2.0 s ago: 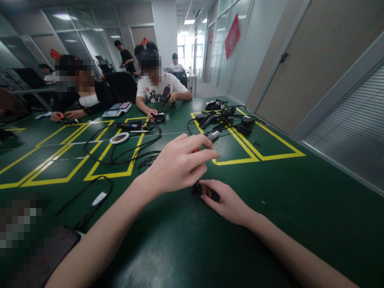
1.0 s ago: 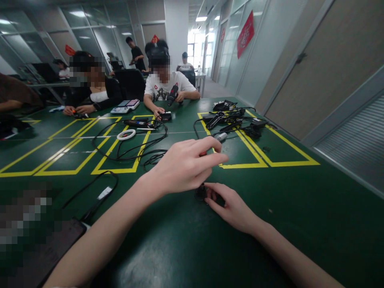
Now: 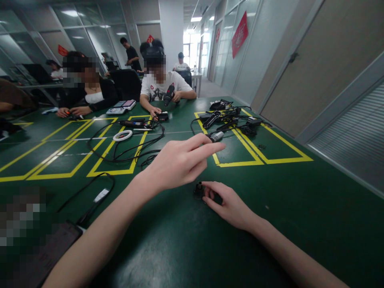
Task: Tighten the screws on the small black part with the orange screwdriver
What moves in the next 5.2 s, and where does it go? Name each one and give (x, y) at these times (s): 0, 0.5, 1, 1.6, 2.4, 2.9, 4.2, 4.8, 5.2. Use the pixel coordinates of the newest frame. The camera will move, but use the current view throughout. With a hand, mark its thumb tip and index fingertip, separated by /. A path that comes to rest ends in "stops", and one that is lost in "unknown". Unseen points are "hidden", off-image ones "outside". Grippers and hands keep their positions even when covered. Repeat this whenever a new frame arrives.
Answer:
orange and black screwdriver: (199, 150) (198, 151) (199, 152) (198, 153) (201, 153) hidden (200, 149) (197, 160) (190, 160)
left hand: (203, 155)/(222, 148) (203, 157)/(219, 153) (204, 158)/(218, 156) (206, 158)/(217, 156) (207, 161)/(220, 159) (204, 163)/(220, 158) (207, 157)/(223, 151) (209, 156)/(218, 151) (205, 156)/(228, 146)

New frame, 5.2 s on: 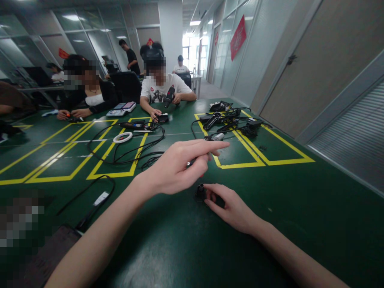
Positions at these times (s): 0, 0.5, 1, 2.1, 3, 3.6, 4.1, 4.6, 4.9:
orange and black screwdriver: (192, 162) (191, 162) (195, 163) (202, 163) (198, 165) (199, 170) (200, 164) (202, 165) (200, 161)
left hand: (207, 158)/(230, 148) (214, 152)/(195, 154) (203, 141)/(203, 163) (215, 144)/(210, 156) (215, 151)/(210, 160) (214, 159)/(207, 161) (211, 143)/(210, 162) (216, 151)/(210, 157) (218, 150)/(207, 154)

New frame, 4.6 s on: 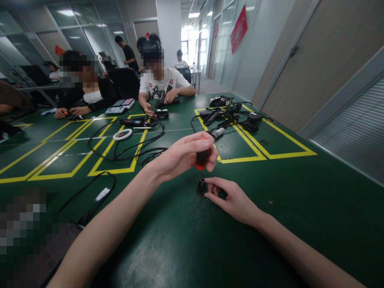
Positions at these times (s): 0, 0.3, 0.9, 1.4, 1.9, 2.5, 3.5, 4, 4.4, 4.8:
orange and black screwdriver: (202, 158) (200, 154) (203, 155) (200, 155) (203, 158) (202, 157) (192, 152) (192, 154) (190, 153) (194, 152)
left hand: (216, 142)/(210, 150) (218, 142)/(207, 147) (212, 133)/(215, 156) (218, 141)/(209, 146) (215, 140)/(210, 152) (214, 137)/(208, 153) (210, 132)/(195, 151) (208, 133)/(193, 156) (222, 147)/(190, 152) (209, 125)/(197, 156)

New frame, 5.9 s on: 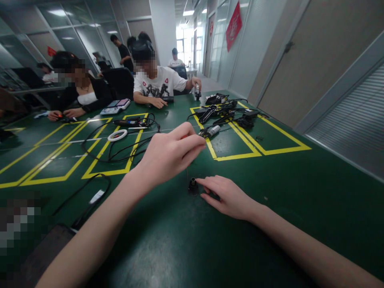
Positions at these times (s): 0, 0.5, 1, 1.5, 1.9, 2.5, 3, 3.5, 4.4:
orange and black screwdriver: (185, 154) (184, 152) (184, 153) (184, 152) (185, 155) (187, 154) (193, 160) (191, 158) (187, 153)
left hand: (200, 147)/(203, 146) (200, 162)/(203, 150) (198, 158)/(211, 149) (198, 149)/(212, 148) (188, 139)/(188, 156) (186, 146)/(190, 158) (197, 163)/(209, 156) (203, 158)/(193, 155) (191, 155)/(194, 151)

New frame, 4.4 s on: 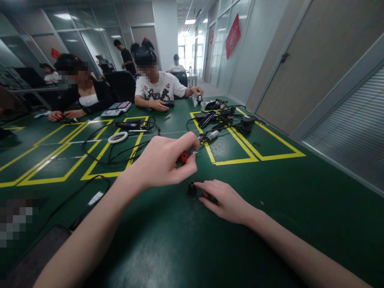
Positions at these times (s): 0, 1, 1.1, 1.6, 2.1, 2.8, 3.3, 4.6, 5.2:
left hand: (190, 159)/(194, 155) (185, 164)/(194, 161) (187, 162)/(193, 160) (197, 158)/(196, 152) (187, 162)/(191, 162) (196, 158)/(189, 162) (187, 160)/(194, 159) (189, 161)/(196, 160) (195, 160)/(201, 156)

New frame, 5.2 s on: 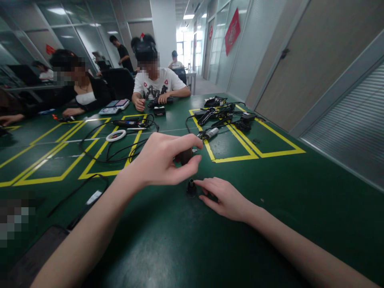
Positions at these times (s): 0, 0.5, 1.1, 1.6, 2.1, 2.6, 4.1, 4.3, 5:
orange and black screwdriver: (187, 157) (188, 157) (190, 158) (193, 155) (179, 155) (189, 158) (182, 170) (180, 169) (180, 166)
small black part: (191, 187) (192, 188) (192, 187) (192, 189) (190, 188) (194, 193) (191, 199) stops
left hand: (195, 157)/(200, 154) (192, 157)/(195, 157) (194, 159)/(196, 158) (198, 156)/(201, 153) (198, 154)/(189, 140) (194, 172)/(190, 131) (190, 186)/(186, 175) (189, 185)/(189, 177) (190, 185)/(181, 172)
right hand: (201, 196)/(191, 186) (201, 196)/(191, 186) (201, 196)/(191, 185) (199, 199)/(190, 186) (197, 199)/(186, 184) (193, 200)/(190, 194) (192, 209)/(188, 200) stops

